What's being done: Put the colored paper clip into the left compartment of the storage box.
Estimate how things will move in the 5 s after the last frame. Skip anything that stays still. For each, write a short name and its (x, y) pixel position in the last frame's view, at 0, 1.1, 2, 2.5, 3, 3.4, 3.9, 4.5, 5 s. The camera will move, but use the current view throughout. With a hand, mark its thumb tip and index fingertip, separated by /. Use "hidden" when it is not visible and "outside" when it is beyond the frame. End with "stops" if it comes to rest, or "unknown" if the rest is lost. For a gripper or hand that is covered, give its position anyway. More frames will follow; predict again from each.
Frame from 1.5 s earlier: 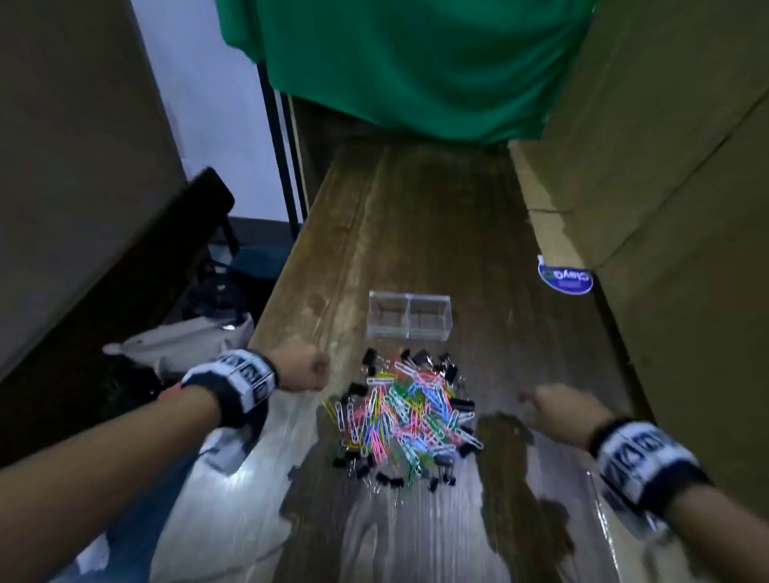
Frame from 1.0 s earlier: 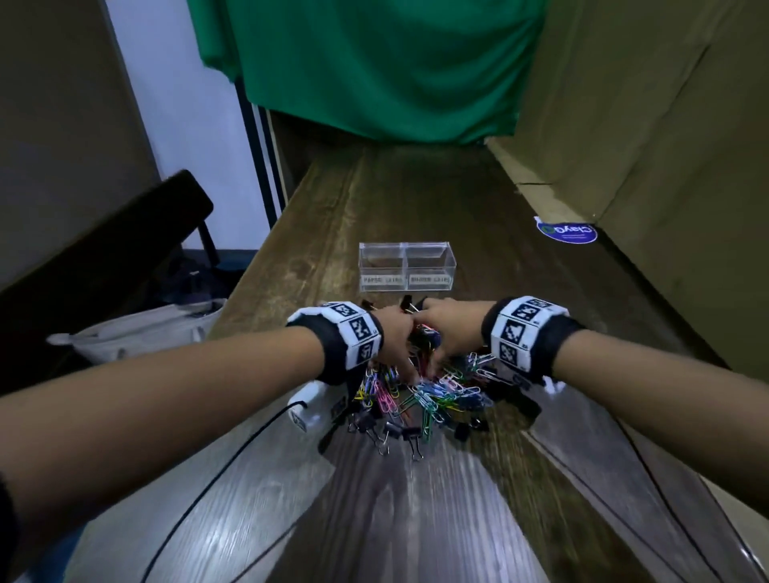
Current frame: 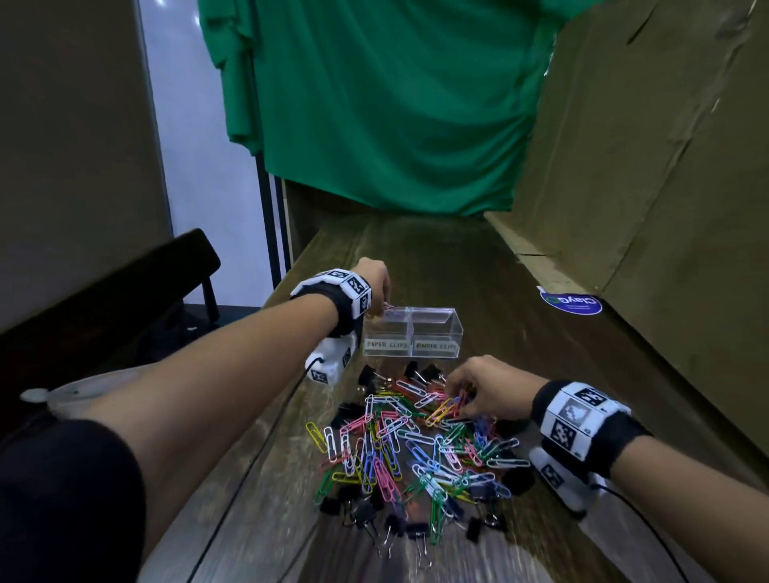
bunch of pink paper clips: (389, 309) (386, 354) hidden hidden hidden hidden hidden hidden hidden
bunch of colored paper clips: (448, 408) (375, 317) hidden hidden hidden hidden hidden hidden hidden
bunch of white and green paper clips: hidden hidden hidden hidden (439, 394) (393, 299) (382, 327) hidden hidden
left hand: (379, 314)/(381, 307) (398, 481)/(402, 425) (401, 339)/(400, 330) (392, 335)/(400, 330) (401, 409)/(390, 400) (412, 460)/(404, 421) (394, 444)/(396, 438) (392, 331)/(393, 324) (389, 324)/(389, 316)
right hand: (458, 414)/(443, 399) (393, 323)/(383, 315) (437, 428)/(428, 404) (436, 457)/(414, 415) (442, 408)/(427, 391) (397, 309)/(390, 295) (385, 321)/(381, 317) (467, 409)/(439, 399) (466, 454)/(418, 403)

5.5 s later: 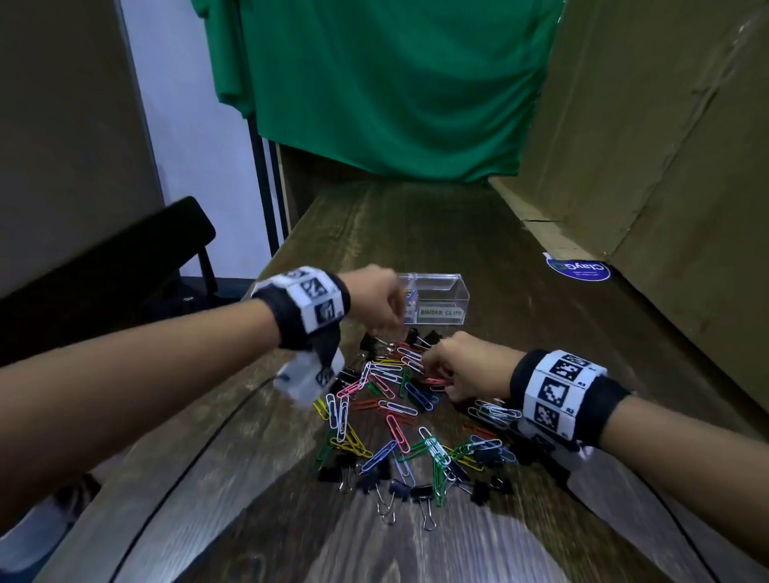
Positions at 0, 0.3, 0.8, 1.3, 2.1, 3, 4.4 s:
bunch of red and pink paper clips: (435, 383) (443, 329) (386, 249) (382, 288) hidden hidden hidden
bunch of pink and white paper clips: hidden hidden hidden (415, 426) (394, 267) (403, 294) hidden
bunch of colored paper clips: hidden hidden hidden hidden hidden (457, 392) (436, 290)
left hand: (398, 322)/(402, 324) (412, 452)/(428, 388) (404, 452)/(418, 408) (408, 430)/(409, 416) (392, 266)/(390, 263) (398, 301)/(404, 285) (413, 461)/(429, 412)
right hand: (450, 388)/(435, 380) (454, 342)/(447, 336) (392, 261)/(389, 255) (392, 284)/(386, 275) (427, 376)/(417, 361) (468, 416)/(450, 394) (431, 282)/(428, 283)

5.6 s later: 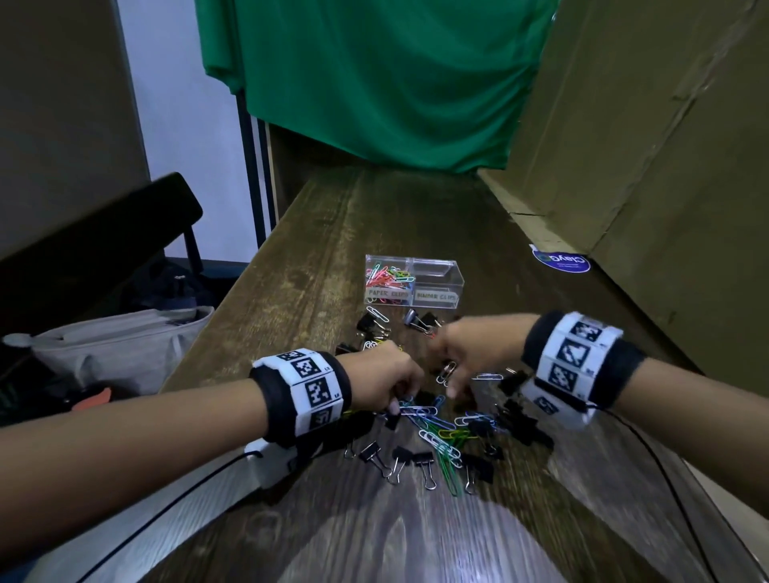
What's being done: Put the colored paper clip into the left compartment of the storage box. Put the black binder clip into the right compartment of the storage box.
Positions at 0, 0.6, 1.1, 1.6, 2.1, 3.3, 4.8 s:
bunch of colored paper clips: (408, 406) (410, 277) (401, 274) hidden hidden hidden hidden
bunch of colored paper clips: hidden (430, 407) (437, 413) (425, 314) (383, 262) hidden hidden
bunch of yellow and white paper clips: hidden (360, 401) (360, 401) (360, 401) (372, 396) (382, 248) hidden
left hand: (387, 398)/(404, 397) (413, 276)/(412, 271) (392, 275)/(401, 263) (368, 385)/(368, 372) (366, 410)/(363, 394) (377, 254)/(378, 244) (395, 392)/(391, 377)
right hand: (447, 397)/(431, 368) (430, 429)/(408, 390) (450, 424)/(426, 418) (429, 314)/(418, 312) (392, 266)/(380, 267) (418, 327)/(402, 339) (456, 395)/(433, 366)

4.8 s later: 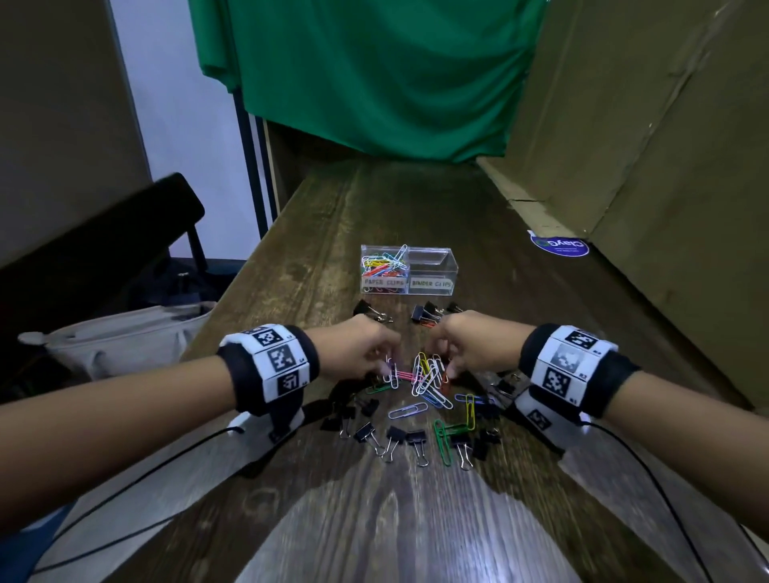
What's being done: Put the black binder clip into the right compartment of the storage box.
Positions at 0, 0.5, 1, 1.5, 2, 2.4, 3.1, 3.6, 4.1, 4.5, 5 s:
bunch of colored paper clips: (392, 374) (401, 369) (396, 356) (395, 245) hidden hidden hidden hidden hidden hidden hidden
bunch of yellow and white paper clips: (428, 373) (429, 368) (439, 362) (440, 362) (407, 246) hidden hidden hidden hidden hidden hidden
bunch of colored paper clips: hidden hidden hidden hidden hidden hidden (415, 382) (443, 405) (428, 373) (423, 369) (409, 259)
bunch of colored paper clips: hidden hidden hidden hidden hidden hidden hidden hidden (453, 385) (451, 362) (459, 364)
left hand: (389, 376)/(386, 362) (414, 397)/(409, 361) (397, 368)/(400, 353) (394, 251)/(396, 239) (368, 252)/(379, 244) (407, 406)/(409, 357) (426, 409)/(430, 378) (442, 431)/(442, 387) (428, 391)/(427, 361) (422, 384)/(420, 361) (407, 264)/(407, 255)
right hand: (449, 378)/(427, 351) (429, 401)/(411, 354) (446, 384)/(432, 350) (457, 357)/(454, 359) (420, 256)/(410, 253) (387, 251)/(375, 255) (461, 319)/(431, 324) (469, 332)/(447, 343) (460, 370)/(451, 366) (450, 376)/(441, 359) (460, 391)/(442, 365)

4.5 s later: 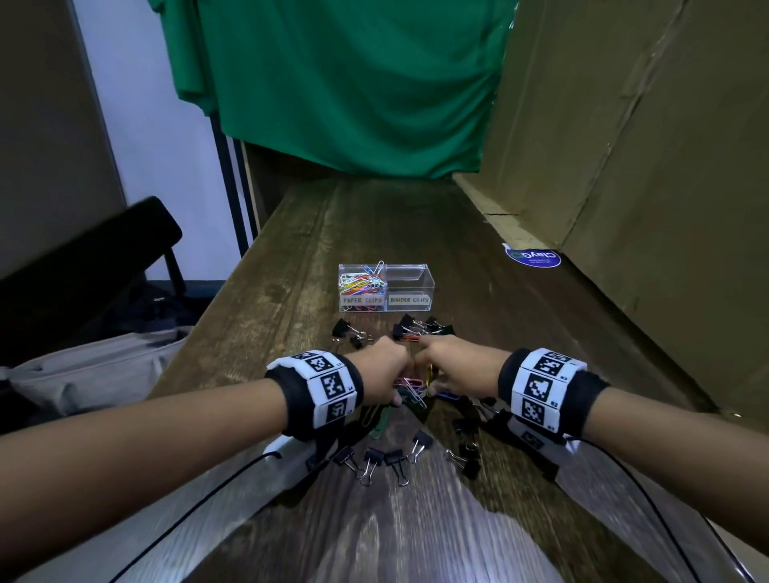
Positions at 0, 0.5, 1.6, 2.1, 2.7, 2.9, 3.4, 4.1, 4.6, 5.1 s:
bunch of colored paper clips: (402, 387) (386, 278) hidden hidden hidden hidden hidden hidden hidden hidden
bunch of colored paper clips: (430, 379) (438, 381) (374, 257) (353, 271) hidden hidden hidden hidden hidden hidden
bunch of yellow, green and pink paper clips: hidden (386, 408) (386, 408) (388, 407) (393, 407) (394, 409) (370, 254) (362, 269) hidden hidden
white paper clip: hidden hidden (376, 390) (376, 390) (376, 390) (376, 390) (376, 390) (376, 390) (361, 402) (361, 250)
left hand: (402, 402)/(400, 380) (383, 283)/(384, 274) (367, 407)/(401, 374) (375, 436)/(422, 402) (366, 393)/(388, 407) (369, 398)/(391, 404) (367, 260)/(366, 254) (354, 274)/(367, 265) (335, 311)/(352, 313) (403, 341)/(403, 341)
right hand: (429, 393)/(420, 376) (439, 408)/(422, 383) (383, 262)/(377, 261) (359, 277)/(345, 270) (450, 393)/(445, 383) (451, 393)/(444, 391) (404, 286)/(396, 283) (378, 292)/(376, 290) (396, 416)/(399, 407) (390, 249)/(379, 258)

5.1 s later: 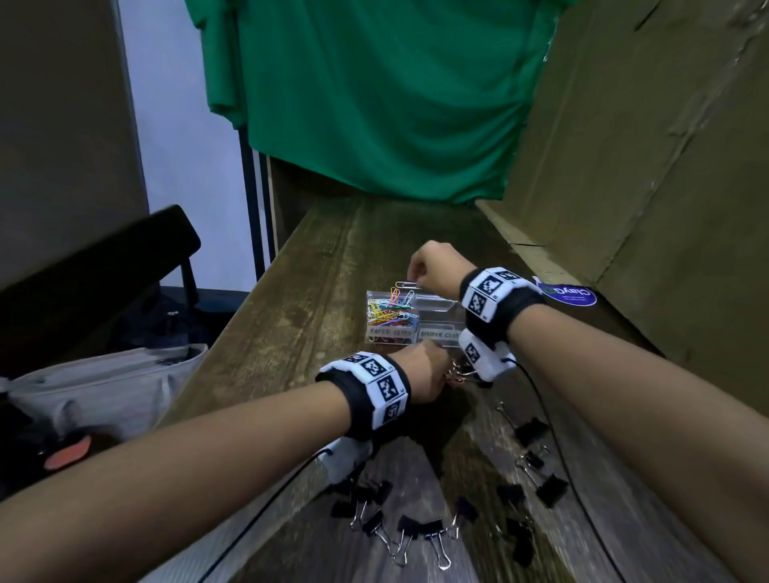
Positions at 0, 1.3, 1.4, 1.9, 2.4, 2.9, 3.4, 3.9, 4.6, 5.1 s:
orange-red paper clips: (454, 375) (393, 295) (393, 299) hidden hidden hidden hidden hidden hidden hidden
bunch of black binder clips: hidden (461, 369) (460, 370) (501, 436) (502, 455) (478, 429) (475, 412) (473, 311) (443, 324) (443, 324)
bunch of black binder clips: (369, 379) (369, 379) (369, 379) (377, 384) (404, 471) (432, 440) (432, 427) (414, 423) (416, 404) (447, 289)
left hand: (436, 382)/(434, 381) (377, 293)/(388, 297) (376, 294)/(387, 297) (373, 405)/(384, 374) (403, 528)/(419, 438) (440, 495)/(431, 421) (436, 469)/(437, 426) (419, 447)/(429, 426) (423, 426)/(431, 421) (449, 300)/(451, 292)
right hand: (425, 280)/(413, 288) (458, 372)/(429, 342) (460, 381)/(427, 348) (498, 427)/(460, 393) (531, 500)/(499, 427) (468, 468)/(448, 421) (483, 434)/(467, 416) (475, 316)/(457, 318) (449, 315)/(428, 309) (465, 419)/(478, 419)

